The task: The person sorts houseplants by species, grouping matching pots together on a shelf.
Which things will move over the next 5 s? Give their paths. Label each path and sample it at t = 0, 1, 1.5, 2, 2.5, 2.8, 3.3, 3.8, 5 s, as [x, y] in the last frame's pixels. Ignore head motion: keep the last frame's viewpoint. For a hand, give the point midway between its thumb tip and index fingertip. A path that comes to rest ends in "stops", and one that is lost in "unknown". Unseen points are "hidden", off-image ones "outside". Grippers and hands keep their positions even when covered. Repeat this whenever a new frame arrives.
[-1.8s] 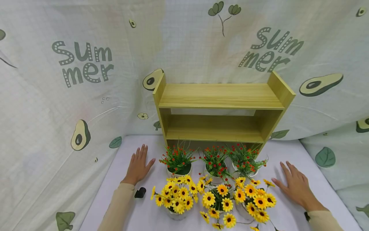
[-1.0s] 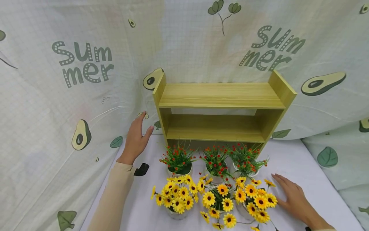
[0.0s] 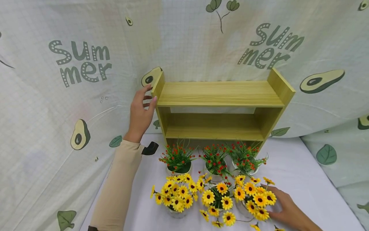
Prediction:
yellow sunflowers in white pot with twine bow: [253, 201] [253, 201] [257, 200] [262, 199] [267, 198] [275, 188] [281, 172] [282, 145] [268, 74]

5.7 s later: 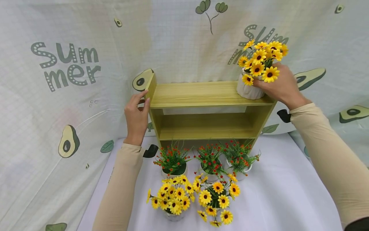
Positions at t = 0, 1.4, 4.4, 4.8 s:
yellow sunflowers in ribbed white pot: [216, 199] [216, 199] [224, 203] [238, 190]
right hand: [260, 75] [261, 156] [226, 202] [247, 189]

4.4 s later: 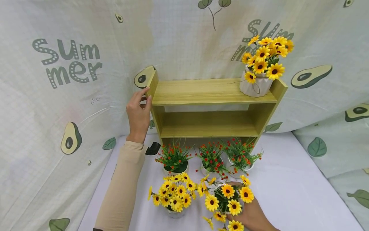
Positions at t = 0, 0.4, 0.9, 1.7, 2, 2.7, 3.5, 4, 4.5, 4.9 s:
yellow sunflowers in ribbed white pot: [225, 202] [240, 189] [235, 152] [226, 81] [219, 75] [216, 69] stops
right hand: [228, 201] [249, 188] unknown

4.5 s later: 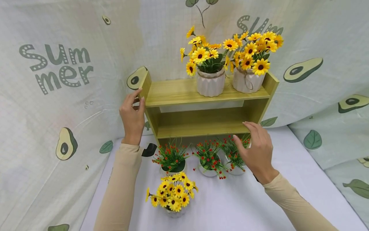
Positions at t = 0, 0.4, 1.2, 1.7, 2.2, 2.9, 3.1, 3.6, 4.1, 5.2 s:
red-flowered grass in wide white pot: [234, 156] [234, 156] [234, 156] [238, 155] [239, 155] [243, 157] [243, 154] [243, 135] [235, 121] [234, 114]
right hand: [242, 130] [265, 151] [245, 163] [242, 160] [242, 162] [246, 163] [247, 159] [250, 140] [242, 125] [234, 119]

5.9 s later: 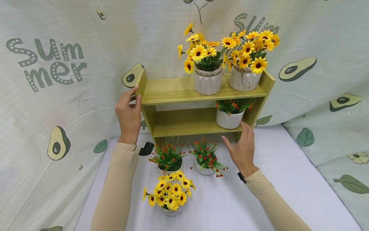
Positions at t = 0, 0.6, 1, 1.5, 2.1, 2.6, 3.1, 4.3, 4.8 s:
red-flowered grass in small white pot: [205, 157] [205, 157] [205, 157] [205, 157] [211, 156] [208, 141] [202, 123] [199, 114] [199, 114]
right hand: [234, 130] [222, 166] [212, 165] [210, 163] [216, 163] [216, 147] [206, 128] [203, 116] [208, 138]

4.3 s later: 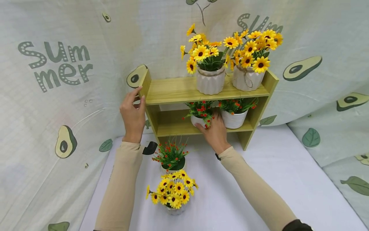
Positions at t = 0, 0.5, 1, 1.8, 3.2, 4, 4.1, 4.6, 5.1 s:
lemon-yellow sunflowers in white pot: [174, 192] [174, 192] [174, 192] [174, 192] [189, 179] [176, 110] [174, 103] [164, 75] [163, 68]
right hand: [206, 116] [211, 138] [198, 183] [173, 202] [193, 185] [174, 125] unknown

